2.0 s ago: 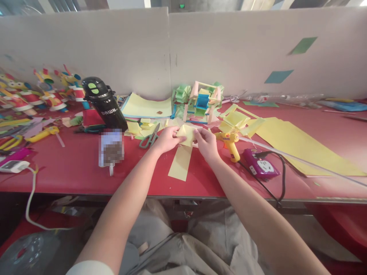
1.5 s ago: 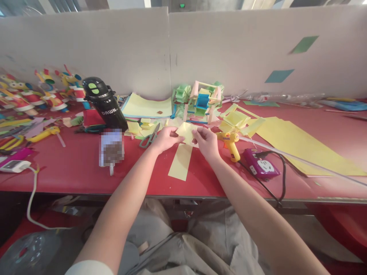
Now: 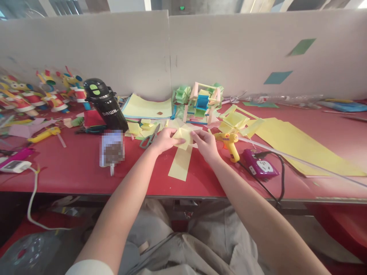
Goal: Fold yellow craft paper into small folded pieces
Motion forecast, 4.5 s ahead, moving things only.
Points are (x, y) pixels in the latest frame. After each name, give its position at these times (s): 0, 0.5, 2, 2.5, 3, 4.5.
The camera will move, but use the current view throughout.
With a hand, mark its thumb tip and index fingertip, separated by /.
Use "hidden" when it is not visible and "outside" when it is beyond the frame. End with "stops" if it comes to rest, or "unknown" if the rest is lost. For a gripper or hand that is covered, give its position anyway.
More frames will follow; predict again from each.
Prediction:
left hand: (187, 142)/(186, 137) (184, 137)/(183, 138) (185, 133)/(181, 129) (187, 136)/(182, 129) (182, 129)/(181, 125) (186, 134)/(188, 127)

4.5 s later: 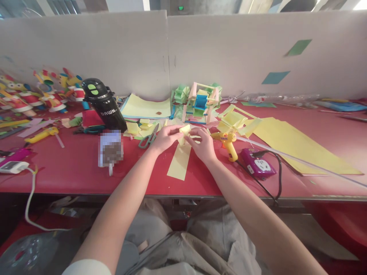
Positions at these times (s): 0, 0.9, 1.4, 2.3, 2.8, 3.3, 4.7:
right hand: (185, 136)/(189, 135) (187, 135)/(186, 129) (185, 136)/(188, 135) (190, 136)/(182, 133) (191, 132)/(188, 125) (187, 134)/(187, 134) (187, 135)/(187, 129)

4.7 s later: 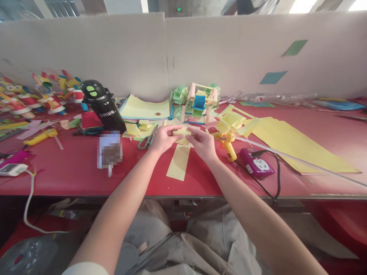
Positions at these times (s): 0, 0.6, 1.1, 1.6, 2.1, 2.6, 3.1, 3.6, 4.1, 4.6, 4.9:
small folded yellow paper piece: (183, 134) (183, 134) (183, 137) (184, 131) (187, 137) (186, 135) (186, 135) (185, 141) stops
left hand: (185, 136)/(183, 128) (183, 134)/(183, 133) (184, 137)/(182, 140) (180, 131)/(181, 132) (190, 136)/(191, 135) (185, 137)/(188, 128) (187, 138)/(188, 131) (185, 132)/(184, 135) (185, 137)/(185, 135) (183, 139)/(181, 135) (184, 140)/(182, 140)
right hand: (186, 135)/(186, 129) (186, 135)/(186, 136) (184, 137)/(185, 142) (189, 133)/(190, 131) (187, 132)/(190, 139) (187, 134)/(191, 136) (189, 135)/(190, 137) (187, 138)/(186, 139) (186, 137)/(181, 137) (184, 136)/(184, 138) (184, 137)/(186, 138)

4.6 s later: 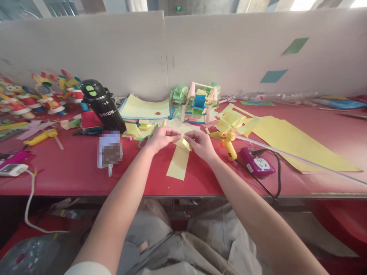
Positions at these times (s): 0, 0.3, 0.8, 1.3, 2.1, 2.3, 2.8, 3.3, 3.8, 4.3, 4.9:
small folded yellow paper piece: (183, 142) (184, 142) (182, 135) (186, 133) (184, 133) (184, 134) (184, 133) (183, 132) (183, 137) (184, 135) (183, 131)
left hand: (183, 138)/(181, 135) (184, 139)/(182, 139) (182, 132)/(177, 131) (186, 134)/(185, 131) (183, 131)/(181, 129) (183, 132)/(181, 131) (182, 133)/(180, 132) (182, 134)/(176, 128) (183, 135)/(181, 135) (183, 131)/(180, 131) (181, 134)/(180, 122)
right hand: (184, 136)/(184, 137) (184, 136)/(187, 137) (183, 137)/(184, 143) (188, 132)/(188, 136) (187, 133)/(187, 137) (186, 134)/(188, 140) (186, 134)/(186, 138) (185, 134)/(188, 134) (184, 135)/(186, 139) (187, 137)/(184, 135) (188, 132)/(184, 129)

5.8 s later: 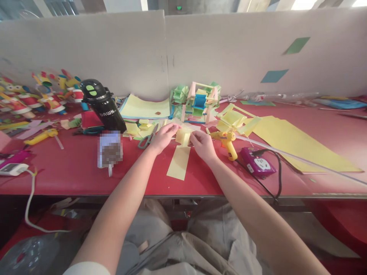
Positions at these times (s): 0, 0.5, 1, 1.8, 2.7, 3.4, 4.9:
small folded yellow paper piece: (183, 137) (185, 141) (185, 145) (187, 142) (184, 136) stops
left hand: (181, 127)/(181, 130) (185, 137)/(185, 139) (183, 141)/(182, 140) (185, 135)/(183, 136) (184, 134)/(183, 130) (187, 136)/(184, 132) (183, 132)/(183, 129)

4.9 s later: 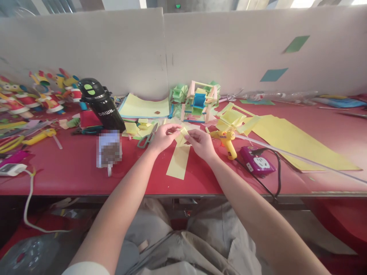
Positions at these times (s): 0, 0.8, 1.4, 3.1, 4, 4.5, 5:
small folded yellow paper piece: (183, 135) (182, 134) (161, 123) hidden hidden hidden hidden
large pale yellow paper sheet: (145, 108) (145, 108) (145, 108) (164, 73) (199, 118) (192, 133) (181, 119)
left hand: (182, 131)/(183, 128) (179, 127)/(177, 132) (159, 115)/(165, 117) (169, 86)/(169, 87) (160, 113)/(160, 116) (173, 113)/(189, 128) (157, 120)/(155, 116)
right hand: (184, 135)/(186, 136) (184, 134)/(185, 139) (181, 137)/(181, 142) (179, 138)/(178, 140) (204, 130)/(198, 129) (206, 129)/(196, 131) (206, 124)/(198, 126)

